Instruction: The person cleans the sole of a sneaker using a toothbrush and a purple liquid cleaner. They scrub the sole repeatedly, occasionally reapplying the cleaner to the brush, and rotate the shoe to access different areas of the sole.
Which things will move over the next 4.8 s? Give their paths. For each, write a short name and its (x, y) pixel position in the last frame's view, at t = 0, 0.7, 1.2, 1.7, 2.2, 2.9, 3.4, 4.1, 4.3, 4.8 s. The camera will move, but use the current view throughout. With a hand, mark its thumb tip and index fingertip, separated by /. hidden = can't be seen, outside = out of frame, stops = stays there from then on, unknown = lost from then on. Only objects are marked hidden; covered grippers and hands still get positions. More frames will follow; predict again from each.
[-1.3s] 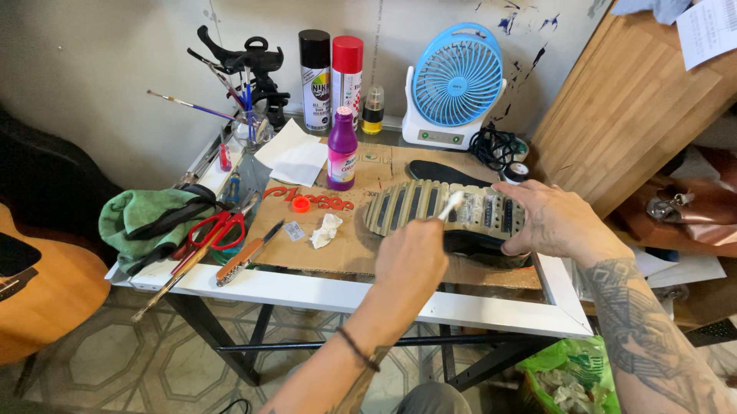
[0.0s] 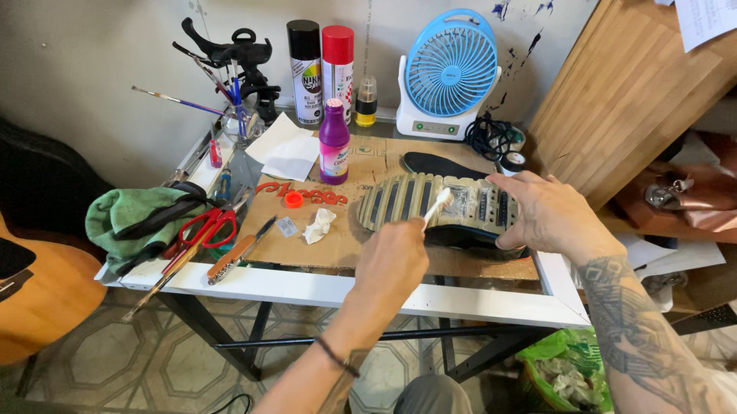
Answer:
white and red toothbrush: (430, 214) (427, 214) (462, 211) (427, 179) (429, 177) (410, 206) (413, 226) (390, 256) (400, 253) (409, 247)
left hand: (431, 237)/(434, 240) (426, 237)/(429, 240) (432, 232)/(445, 221) (411, 173)/(417, 170) (408, 173)/(412, 166) (391, 210)/(396, 202) (394, 231)/(399, 226) (378, 282)/(378, 262) (387, 280)/(389, 258) (400, 277)/(404, 252)

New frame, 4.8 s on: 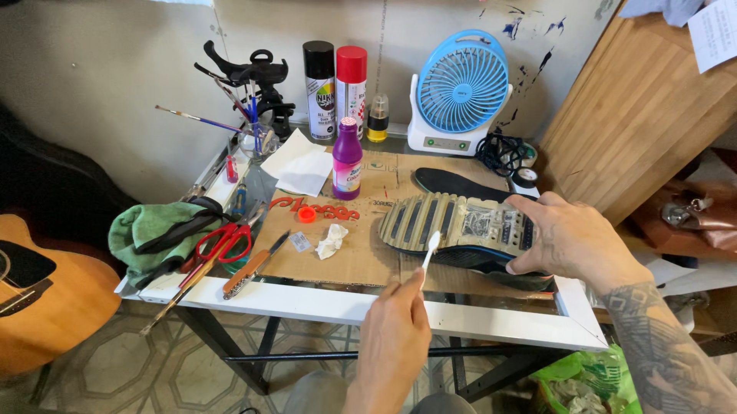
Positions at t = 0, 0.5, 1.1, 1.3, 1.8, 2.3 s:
white and red toothbrush: (425, 265) (434, 248) (427, 258) (440, 222) (441, 215) (453, 210)
left hand: (416, 295)/(419, 270) (422, 272)/(428, 256) (407, 286)/(419, 264) (433, 252)/(434, 227) (434, 240)/(438, 228) (449, 236)/(448, 222)

